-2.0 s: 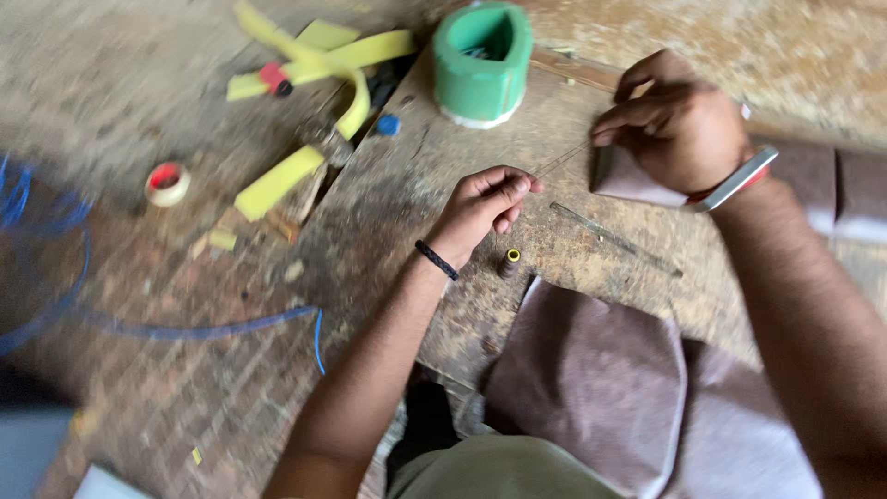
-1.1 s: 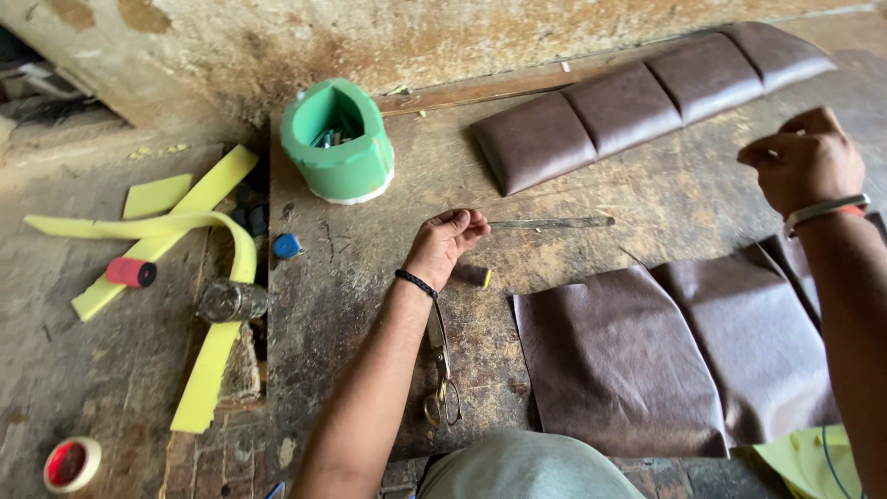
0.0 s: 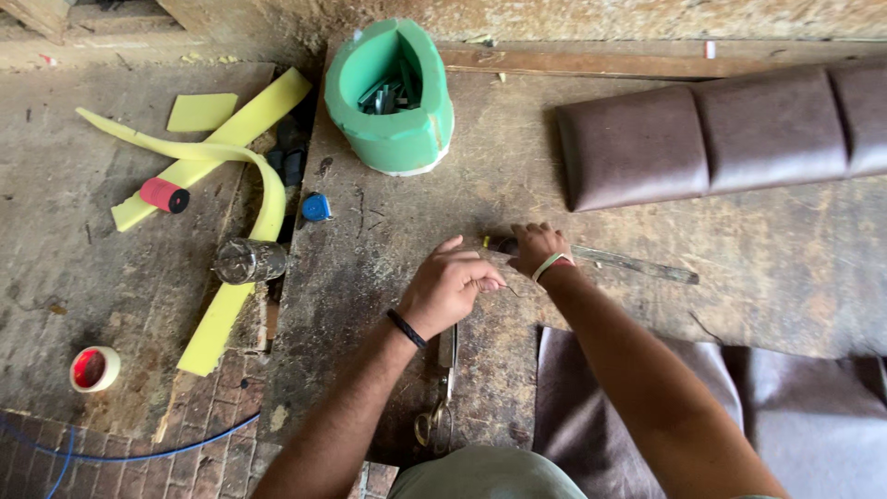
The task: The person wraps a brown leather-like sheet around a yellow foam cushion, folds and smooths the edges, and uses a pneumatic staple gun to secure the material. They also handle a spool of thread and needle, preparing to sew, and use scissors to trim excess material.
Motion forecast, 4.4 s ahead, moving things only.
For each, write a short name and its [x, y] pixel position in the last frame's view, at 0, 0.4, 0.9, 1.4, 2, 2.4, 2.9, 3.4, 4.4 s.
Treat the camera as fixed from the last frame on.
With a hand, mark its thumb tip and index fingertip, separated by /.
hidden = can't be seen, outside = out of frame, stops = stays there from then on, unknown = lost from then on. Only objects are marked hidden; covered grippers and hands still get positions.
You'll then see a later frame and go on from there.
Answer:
brown thread spool with yellow core: [500, 244] [515, 261] stops
length of dark thread: [510, 288] [495, 263] [473, 228] [449, 188] [378, 227] [403, 231] [501, 259] [617, 214] [756, 195]
left hand: [487, 274]/[497, 285] [494, 283]/[504, 289] [536, 237]/[539, 246] [357, 204]/[362, 199] [217, 253]/[225, 258] [246, 255]/[253, 257] [418, 269]/[420, 234] [544, 221]/[552, 228] [493, 202]/[476, 178]
right hand: [510, 260]/[516, 231] [504, 274]/[516, 252] [529, 269]/[518, 214] [536, 180]/[525, 197] [531, 210]/[524, 211] [559, 211]/[559, 212] [522, 233]/[523, 224] [705, 180]/[682, 192] [869, 161]/[860, 168]

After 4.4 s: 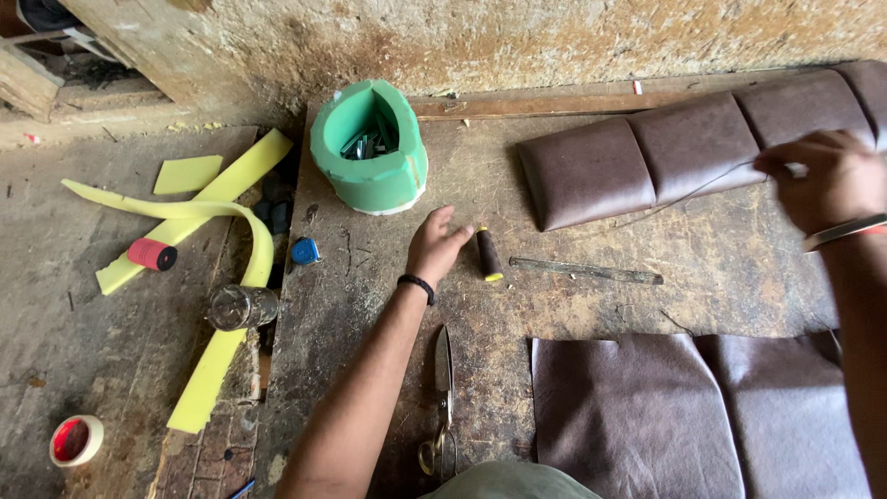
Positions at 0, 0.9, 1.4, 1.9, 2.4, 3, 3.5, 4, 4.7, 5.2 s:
length of dark thread: [686, 195] [530, 214] [444, 221] [423, 255] [428, 263] [422, 267] hidden hidden outside outside
brass-handled scissors: [442, 409] [442, 409] [442, 409] [444, 403] [465, 385] [459, 387] [475, 377] [446, 393] stops
left hand: [468, 224]/[450, 205] [421, 241]/[431, 246] [393, 255]/[399, 255] [376, 269]/[383, 268] [376, 288]/[384, 287] [375, 292]/[385, 292] [384, 315]/[396, 322] [560, 454]/[559, 457] outside outside
right hand: [762, 158]/[758, 164] [629, 195]/[635, 194] [531, 137]/[521, 135] [451, 439]/[445, 404] [471, 436]/[469, 427] [468, 424]/[482, 440] [477, 418]/[495, 419] [562, 476]/[553, 456] outside outside

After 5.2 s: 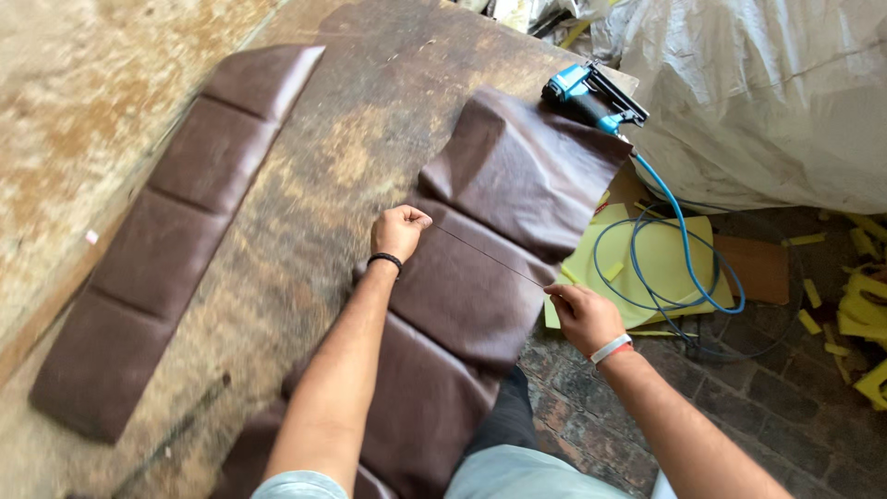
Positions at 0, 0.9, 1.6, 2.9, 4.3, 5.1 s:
length of dark thread: [488, 256] [485, 257] [476, 258] [466, 218] hidden hidden
foam panel with loose brown leather cover: [443, 326] [465, 327] [451, 319] [393, 314] [398, 321] [389, 320]
blue pneumatic staple gun: [592, 98] [592, 98] [592, 98] [592, 98] [592, 98] [537, 87]
left hand: [429, 219]/[424, 219] [428, 218]/[424, 218] [399, 231]/[385, 223] [445, 272]/[442, 265] [462, 289]/[433, 269] [434, 395]/[403, 387]
right hand: [554, 299]/[548, 290] [562, 300]/[556, 294] [547, 291]/[552, 301] [517, 242]/[517, 235] [518, 240]/[513, 240] [531, 124]/[543, 83]

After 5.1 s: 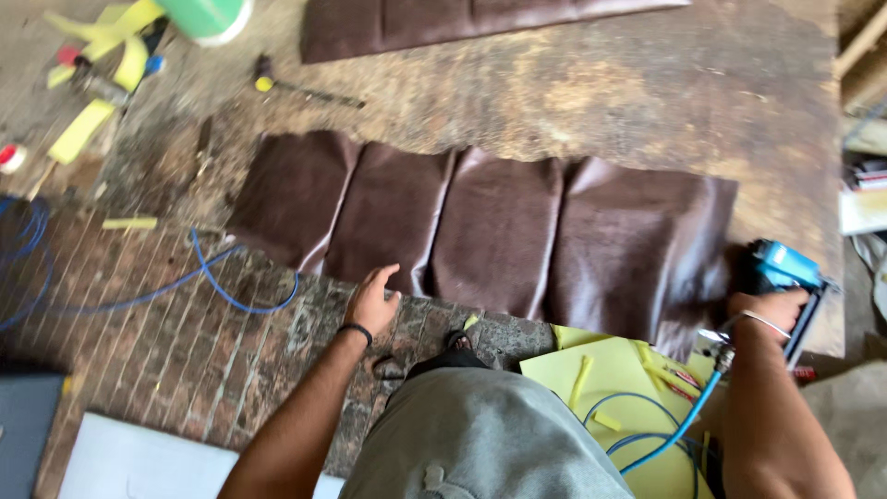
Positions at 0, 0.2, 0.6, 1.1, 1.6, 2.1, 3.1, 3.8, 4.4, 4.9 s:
foam panel with loose brown leather cover: [446, 233] [443, 228] [456, 233] [462, 246] [455, 242] [440, 208] [411, 178] [422, 174] stops
blue pneumatic staple gun: [780, 284] [769, 270] [588, 305] [505, 329] [531, 315] [540, 200] [535, 241] stops
left hand: [398, 293]/[395, 266] [380, 290]/[379, 257] [373, 271]/[400, 240] [387, 285]/[407, 260] [388, 297]/[404, 260] [393, 267]/[395, 226] [361, 248]/[401, 192] [423, 207]/[445, 198] [431, 207]/[442, 194] [415, 199]/[440, 191]
right hand: [732, 297]/[800, 292] [739, 278]/[781, 275] [584, 324]/[595, 325] [497, 349]/[513, 362] [524, 342]/[530, 354] [533, 233]/[548, 226] [420, 182]/[445, 179] [434, 198]/[450, 192] [454, 223]/[457, 218] [451, 208]/[443, 233]

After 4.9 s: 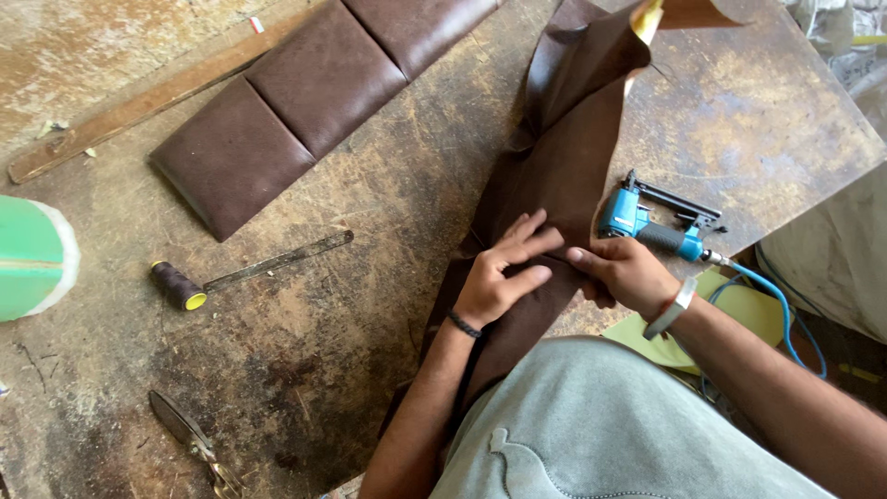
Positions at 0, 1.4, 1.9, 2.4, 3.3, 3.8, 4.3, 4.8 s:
foam panel with loose brown leather cover: [534, 243] [473, 229] [466, 224] [466, 227] [468, 225] [477, 292] [538, 272] [567, 237]
blue pneumatic staple gun: [657, 220] [626, 203] [593, 213] [538, 231] [537, 227] [627, 211] [703, 208] [703, 208]
left hand: [547, 273]/[559, 245] [479, 224]/[452, 174] [472, 221]/[446, 174] [445, 223]/[437, 179] [459, 232]/[437, 186] [468, 337]/[457, 280] [550, 316]/[527, 257] [583, 209]/[593, 188]
right hand: [568, 251]/[580, 280] [594, 235]/[624, 179] [579, 243]/[587, 214] [517, 255]/[515, 242] [519, 252]/[529, 250] [603, 234]/[610, 201] [615, 206]/[638, 178] [631, 216]/[629, 209]

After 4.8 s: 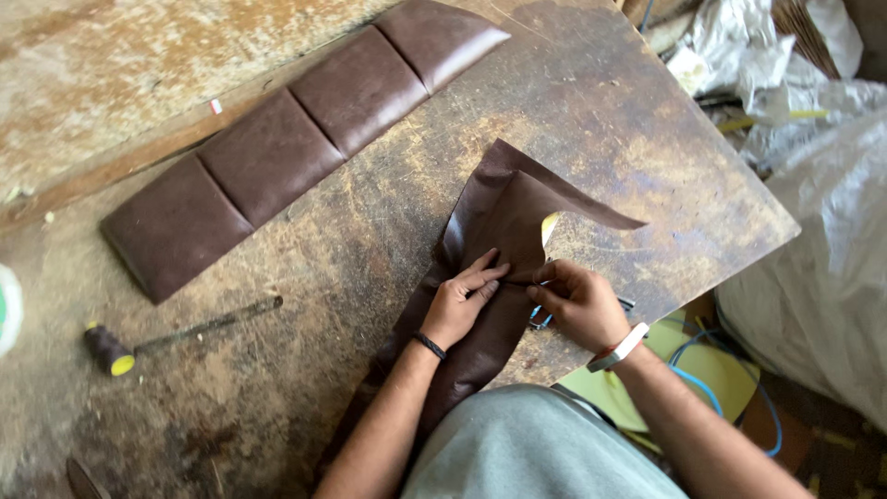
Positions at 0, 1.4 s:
left hand: [495, 285]/[504, 265] [508, 343]/[508, 288]
right hand: [533, 294]/[533, 287] [552, 309]/[572, 337]

